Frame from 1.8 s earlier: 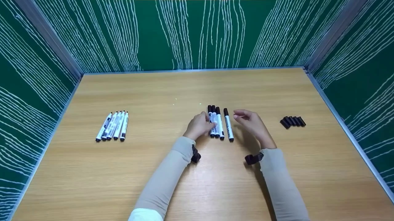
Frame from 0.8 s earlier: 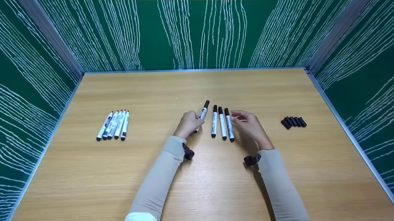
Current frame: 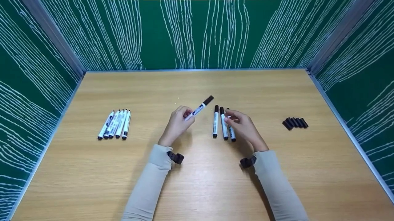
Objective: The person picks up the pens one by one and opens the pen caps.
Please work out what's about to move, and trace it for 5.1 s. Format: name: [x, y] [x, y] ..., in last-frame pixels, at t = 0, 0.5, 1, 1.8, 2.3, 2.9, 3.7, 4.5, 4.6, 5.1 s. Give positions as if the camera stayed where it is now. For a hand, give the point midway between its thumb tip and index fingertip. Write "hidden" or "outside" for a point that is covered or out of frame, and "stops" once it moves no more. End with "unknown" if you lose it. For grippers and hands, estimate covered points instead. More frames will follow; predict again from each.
white marker pen: [195, 113] [195, 116] [198, 119] [200, 120] [202, 121] stops
black pen cap: [209, 100] [213, 110] [214, 116] [214, 117] [212, 121] stops
left hand: [201, 115] [202, 116] [209, 118] [212, 118] stops
right hand: [233, 113] [226, 108] [220, 114] [220, 116] [217, 119] [218, 119] [218, 119] [218, 120] [218, 121] [216, 123]

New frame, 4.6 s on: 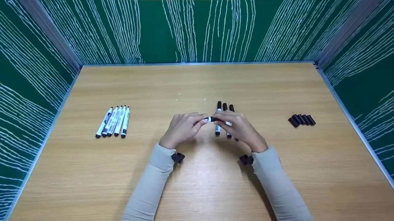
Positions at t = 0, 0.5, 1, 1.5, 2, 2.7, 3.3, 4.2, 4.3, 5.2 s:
white marker pen: [207, 120] [207, 121] [177, 107] [187, 111] [185, 109] [163, 100] [143, 100] [135, 108] [135, 108] [107, 107]
black pen cap: [214, 119] [214, 121] [248, 106] [235, 109] [239, 105] [253, 102] [263, 99] [274, 103] [275, 104] [281, 107]
left hand: [216, 118] [216, 119] [188, 107] [196, 109] [194, 107] [174, 98] [153, 98] [144, 107] [144, 107] [116, 108]
right hand: [221, 119] [220, 121] [252, 107] [241, 109] [245, 105] [256, 100] [266, 96] [279, 101] [280, 102] [286, 105]

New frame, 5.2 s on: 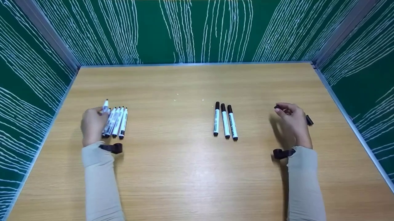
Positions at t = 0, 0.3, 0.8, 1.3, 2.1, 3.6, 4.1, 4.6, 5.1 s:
white marker pen: [105, 109] [93, 112] [94, 119] [96, 121] [87, 131] stops
black pen cap: [278, 107] [280, 108] [284, 109] [287, 111] [286, 116] [285, 125] stops
left hand: [114, 109] [101, 112] [102, 118] [104, 120] [100, 109] [112, 105] [122, 100] [157, 98] [198, 105]
right hand: [284, 106] [286, 106] [291, 108] [294, 109] [292, 115] [293, 117] [291, 108] [280, 103] [268, 103]

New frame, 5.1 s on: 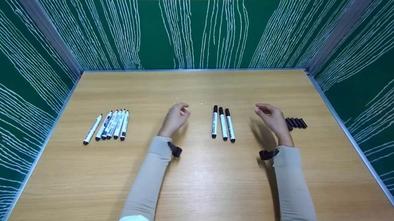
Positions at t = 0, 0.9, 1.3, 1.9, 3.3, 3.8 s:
white marker pen: [214, 125] [214, 125] [214, 125] [211, 122] [195, 110] [193, 110]
black pen cap: [215, 109] [215, 109] [216, 109] [217, 109] [209, 102] [209, 105]
left hand: [197, 108] [223, 115] [225, 119] [220, 120] [205, 109] [204, 109]
right hand: [263, 106] [253, 107] [251, 109] [249, 110] [244, 111] [233, 109]

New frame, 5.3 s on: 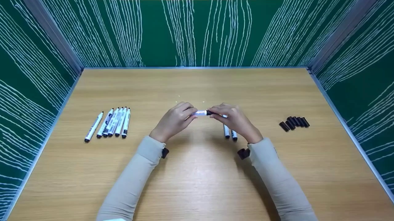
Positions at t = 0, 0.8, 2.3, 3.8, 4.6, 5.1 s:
white marker pen: [197, 114] [199, 114] [196, 111] [162, 101] [139, 107] [134, 113]
black pen cap: [211, 113] [211, 113] [216, 110] [233, 104] [235, 107] [236, 107]
left hand: [205, 113] [206, 114] [202, 111] [171, 102] [148, 107] [143, 112]
right hand: [217, 113] [217, 113] [223, 109] [240, 104] [241, 106] [243, 107]

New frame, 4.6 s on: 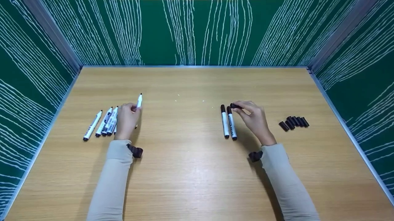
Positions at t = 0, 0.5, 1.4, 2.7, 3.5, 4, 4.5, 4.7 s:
white marker pen: [139, 106] [133, 111] [131, 115] [131, 117] [130, 119] [129, 121] stops
black pen cap: [235, 106] [236, 107] [238, 107] [239, 109] [240, 109] [244, 109] [257, 111] [264, 112]
left hand: [148, 106] [142, 111] [138, 117] [138, 118] [135, 118] [144, 108] [157, 105] [163, 107]
right hand: [241, 105] [242, 106] [245, 107] [245, 108] [247, 109] [251, 108] [264, 110] [270, 112]

